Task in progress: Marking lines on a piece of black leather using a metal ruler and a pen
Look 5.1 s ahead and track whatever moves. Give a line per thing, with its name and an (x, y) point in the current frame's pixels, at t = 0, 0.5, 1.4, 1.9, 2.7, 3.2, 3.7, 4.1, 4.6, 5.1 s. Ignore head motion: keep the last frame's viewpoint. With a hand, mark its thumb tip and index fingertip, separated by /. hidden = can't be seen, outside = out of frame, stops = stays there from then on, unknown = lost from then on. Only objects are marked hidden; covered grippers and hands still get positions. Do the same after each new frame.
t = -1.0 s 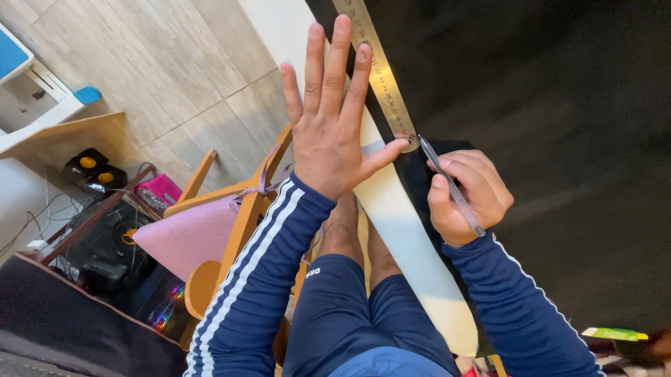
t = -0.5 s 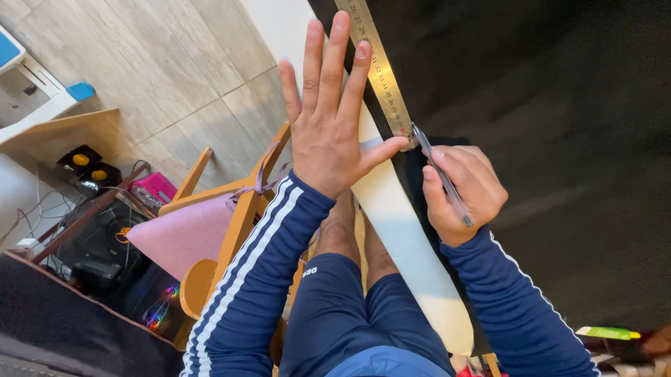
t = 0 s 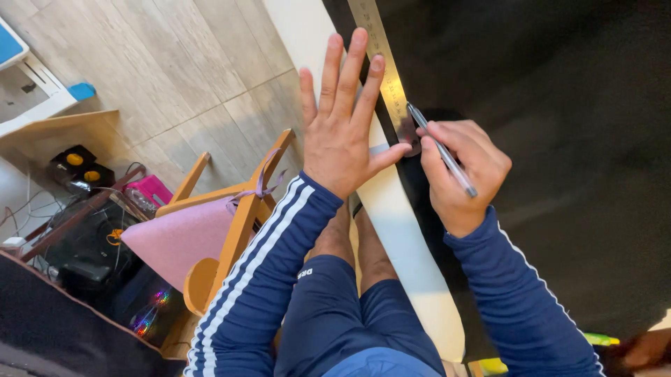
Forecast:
metal ruler: (377, 47) (362, 7) outside outside outside outside outside (369, 19) (383, 58) (381, 50)
clear ballpoint pen: (441, 150) (424, 96) outside outside outside outside (433, 200) (422, 193) (428, 200) (409, 190)
left hand: (414, 151)/(382, 58) (407, 155)/(380, 56) outside outside outside outside outside (373, 23)/outside (403, 89)/outside (404, 90)/outside
right hand: (428, 135)/(428, 130) (408, 73)/(406, 72) outside outside outside outside (420, 208)/(419, 188) (406, 191)/(406, 174) (416, 210)/(415, 173) (403, 174)/(401, 168)

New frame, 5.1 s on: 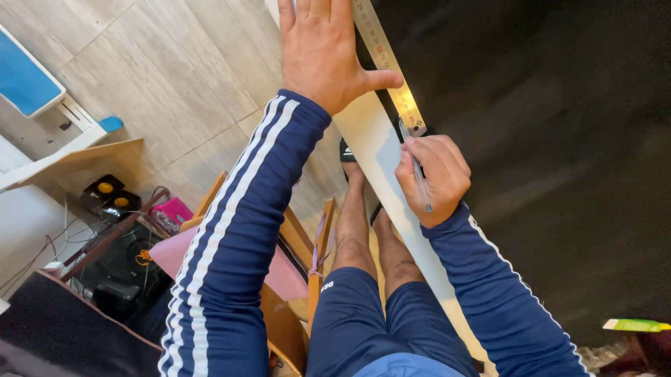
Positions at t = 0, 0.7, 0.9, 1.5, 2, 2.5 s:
metal ruler: (377, 44) (360, 19) outside outside outside outside
clear ballpoint pen: (415, 167) (395, 155) (370, 98) (363, 73) (408, 94) (400, 23)
left hand: (403, 80)/outside (349, 22)/outside (333, 17)/outside outside outside outside
right hand: (408, 151)/(406, 148) (387, 129)/(385, 127) (360, 74)/(358, 72) (354, 43)/(349, 45) (396, 89)/(395, 63) (368, 70)/(377, 27)

